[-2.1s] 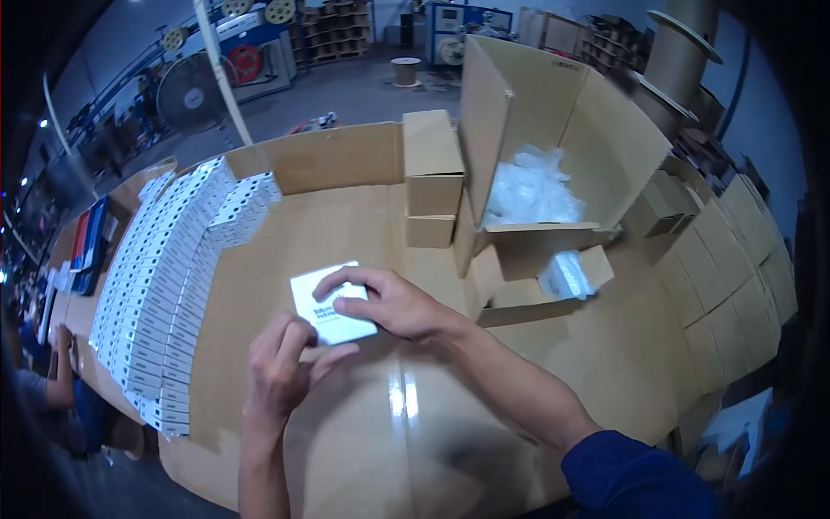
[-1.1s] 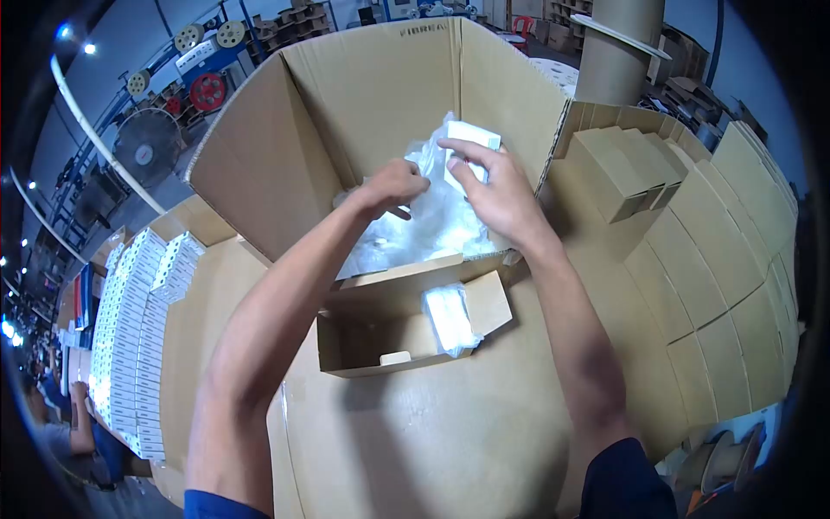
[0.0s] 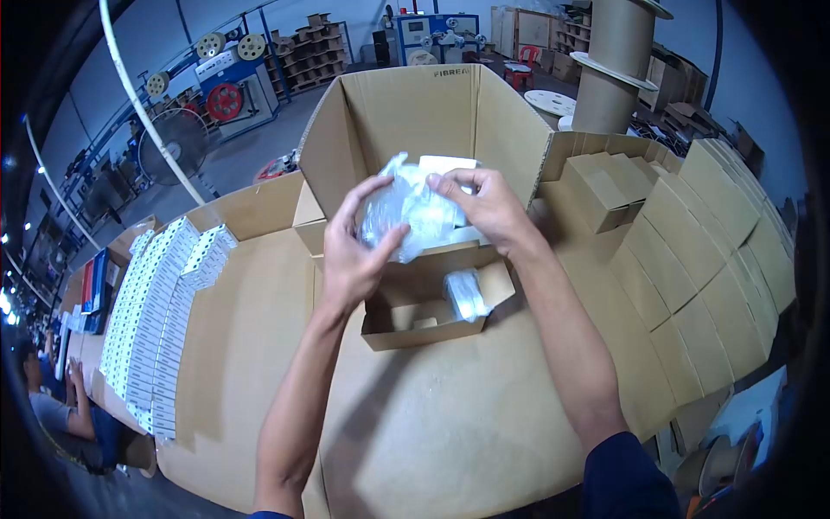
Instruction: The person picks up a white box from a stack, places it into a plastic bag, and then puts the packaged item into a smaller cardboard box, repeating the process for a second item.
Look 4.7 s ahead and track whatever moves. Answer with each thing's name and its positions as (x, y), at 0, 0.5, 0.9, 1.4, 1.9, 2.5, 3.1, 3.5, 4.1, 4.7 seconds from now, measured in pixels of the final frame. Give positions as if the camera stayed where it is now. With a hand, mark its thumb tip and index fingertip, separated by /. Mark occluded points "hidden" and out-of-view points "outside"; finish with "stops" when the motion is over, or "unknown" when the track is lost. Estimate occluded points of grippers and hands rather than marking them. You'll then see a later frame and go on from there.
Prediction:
small white product box: (449, 175) (430, 401) (427, 464) (463, 484) (489, 458) (472, 466) (489, 466) (485, 475) (437, 471) (433, 468)
clear plastic bag: (405, 211) (395, 464) (400, 500) (406, 491) (446, 493) (440, 486) (437, 465) (432, 474) (440, 492) (436, 492)
left hand: (408, 228)/(390, 183) (370, 426)/(361, 427) (360, 482)/(331, 455) (398, 486)/(398, 485) (412, 489)/(394, 472) (417, 463)/(415, 467) (374, 461)/(350, 428) (449, 491)/(421, 460) (447, 501)/(423, 477) (442, 502)/(418, 475)
right hand: (433, 182)/(432, 195) (421, 439)/(428, 427) (444, 463)/(432, 473) (454, 509)/(445, 485) (475, 478)/(472, 472) (458, 487)/(466, 478) (468, 488)/(478, 484) (465, 491)/(468, 483) (460, 484)/(497, 458) (451, 476)/(478, 451)

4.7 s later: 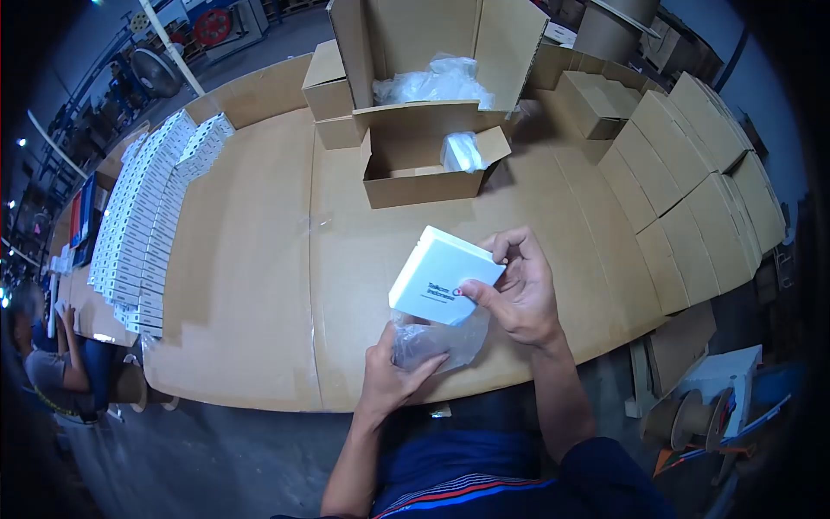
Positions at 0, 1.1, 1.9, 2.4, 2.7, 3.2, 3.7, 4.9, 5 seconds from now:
small white product box: (444, 278) (416, 303) (412, 316) (419, 320) (418, 318) (419, 323) (426, 319) (450, 144) (446, 151)
clear plastic bag: (438, 341) (423, 346) (414, 315) (419, 319) (418, 318) (419, 322) (426, 319) (448, 144) (445, 151)
left hand: (445, 354)/(420, 320) (385, 323)/(402, 311) (369, 321)/(371, 284) (394, 318)/(408, 308) (378, 308)/(401, 309) (373, 305)/(391, 312) (421, 330)/(416, 304) (389, 213)/(372, 177) (387, 214)/(371, 177)
right hand: (463, 288)/(490, 257) (457, 279)/(454, 273) (454, 304)/(451, 282) (435, 329)/(432, 303) (470, 302)/(463, 287) (434, 332)/(430, 309) (443, 327)/(438, 302) (451, 156)/(456, 148) (449, 161)/(455, 155)

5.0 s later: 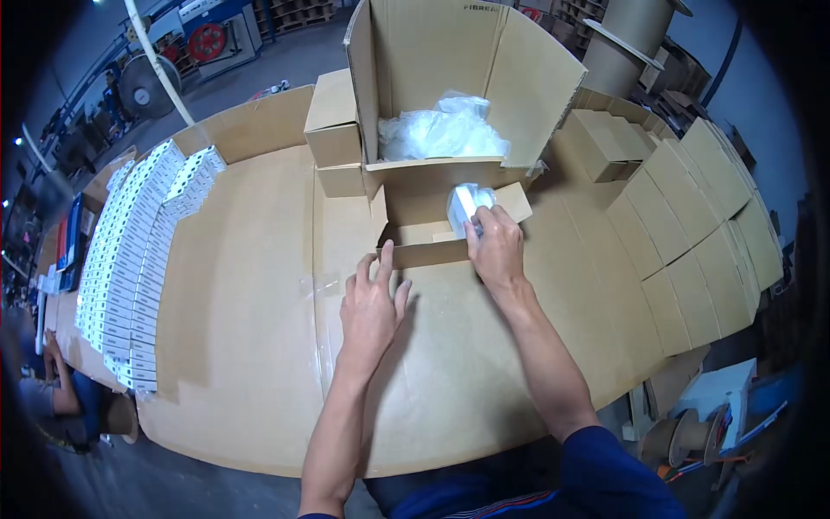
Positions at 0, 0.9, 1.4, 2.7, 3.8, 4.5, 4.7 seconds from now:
small white product box: hidden (166, 211) (170, 208) (513, 81) (500, 84) (559, 155) (555, 328)
clear plastic bag: hidden hidden hidden (457, 116) (456, 110) (460, 221) (465, 319)
left hand: (405, 285)/(387, 244) (188, 235)/(183, 226) (177, 221)/(171, 204) (438, 125)/(425, 111) (424, 86)/(406, 66) (409, 174)/(418, 196) (386, 302)/(411, 302)
right hand: (470, 226)/(477, 220) (225, 233)/(219, 226) (204, 207)/(193, 195) (505, 109)/(490, 99) (478, 91)/(479, 106) (545, 156)/(526, 192) (522, 343)/(496, 311)

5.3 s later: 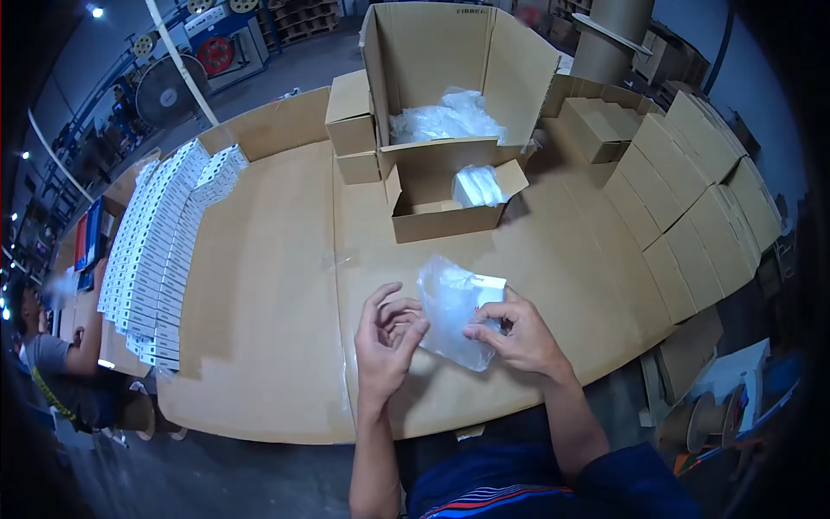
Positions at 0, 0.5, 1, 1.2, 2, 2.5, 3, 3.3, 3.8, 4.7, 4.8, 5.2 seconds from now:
small white product box: (477, 301) (468, 301) (516, 278) (509, 285) (504, 314) (509, 302) (512, 303) (515, 306) (510, 317) (486, 306) (489, 309) (480, 313)
clear plastic bag: (453, 311) (467, 354) (477, 313) (480, 311) (472, 307) (474, 313) (469, 323) (476, 327) (476, 330) (475, 341) stops
left hand: (416, 320)/(395, 287) (451, 346)/(440, 317) (446, 311)/(435, 307) (449, 309)/(441, 304) (435, 319)/(430, 310) (471, 332)/(449, 315) (480, 349)/(428, 312) (458, 334)/(454, 327) (454, 335)/(454, 335) (445, 337)/(449, 332) (443, 336)/(446, 329) (445, 333)/(442, 330)
right hand: (464, 335)/(471, 324) (468, 340)/(476, 330) (526, 322)/(505, 285) (494, 325)/(496, 303) (486, 331)/(482, 322) (487, 344)/(498, 322) (491, 342)/(503, 327) (493, 345)/(507, 330) (492, 353)/(503, 338) (505, 315)/(504, 308) (506, 318)/(507, 311) (504, 315)/(496, 314)

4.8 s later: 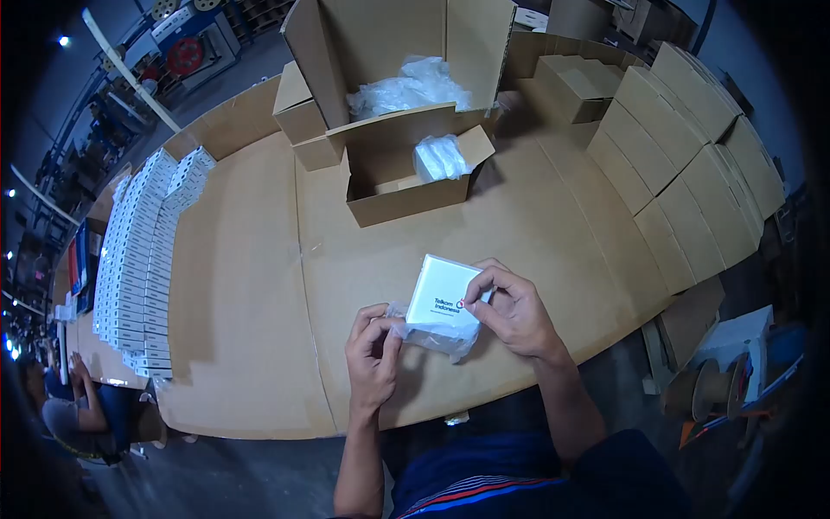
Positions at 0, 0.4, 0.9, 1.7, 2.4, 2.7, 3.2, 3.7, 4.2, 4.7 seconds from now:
small white product box: (446, 298) (438, 302) (415, 301) (423, 321) (434, 325) (432, 318) (439, 329) (435, 323) (440, 202) (420, 153)
clear plastic bag: (438, 336) (438, 337) (417, 335) (423, 317) (434, 322) (429, 319) (435, 331) (431, 325) (437, 200) (417, 150)
left hand: (401, 328)/(404, 321) (405, 324)/(401, 322) (382, 311)/(375, 315) (387, 312)/(375, 316) (404, 322)/(413, 320) (401, 314)/(410, 322) (397, 320)/(399, 305) (433, 335)/(428, 316) (396, 247)/(385, 223) (406, 209)/(397, 190)
right hand: (467, 307)/(465, 301) (462, 306)/(451, 305) (457, 305)/(449, 292) (433, 328)/(437, 282) (456, 320)/(448, 310) (449, 346)/(438, 328) (451, 339)/(442, 317) (463, 331)/(449, 306) (473, 213)/(481, 200) (422, 167)/(429, 156)

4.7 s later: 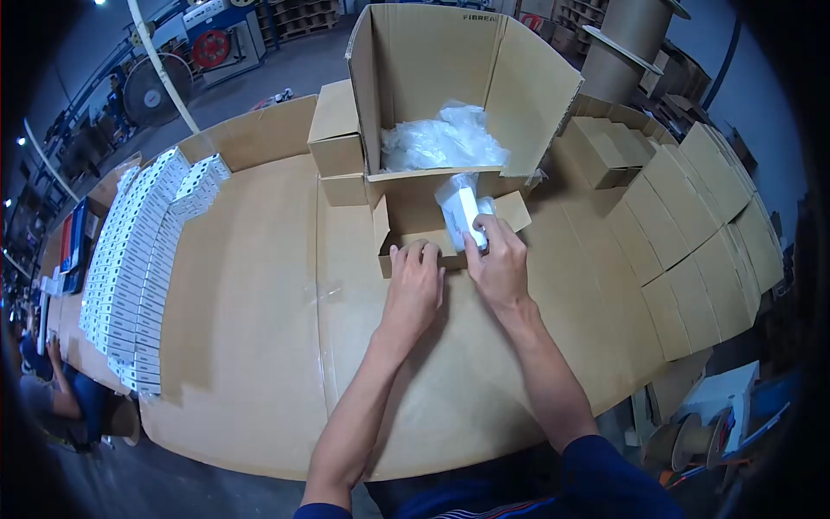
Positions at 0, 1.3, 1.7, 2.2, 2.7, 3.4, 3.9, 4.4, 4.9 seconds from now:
clear plastic bag: (460, 213) (450, 226) stops
small white product box: hidden (170, 211) (180, 202) (174, 208) (270, 232) (523, 89) (549, 112) (500, 393) (504, 436)
clear plastic bag: hidden hidden hidden hidden hidden (452, 138) (459, 127) (446, 366) (451, 453)
left hand: (441, 272)/(435, 251) (204, 257)/(196, 241) (186, 215)/(178, 193) (185, 227)/(180, 216) (288, 288)/(273, 271) (452, 152)/(457, 144) (473, 142)/(454, 117) (417, 351)/(420, 352) (405, 432)/(411, 433)
right hand: (467, 234)/(477, 225) (248, 262)/(243, 245) (208, 204)/(200, 193) (206, 211)/(198, 192) (294, 254)/(282, 253) (509, 105)/(494, 107) (497, 143)/(509, 125) (480, 392)/(481, 400) (476, 439)/(476, 434)

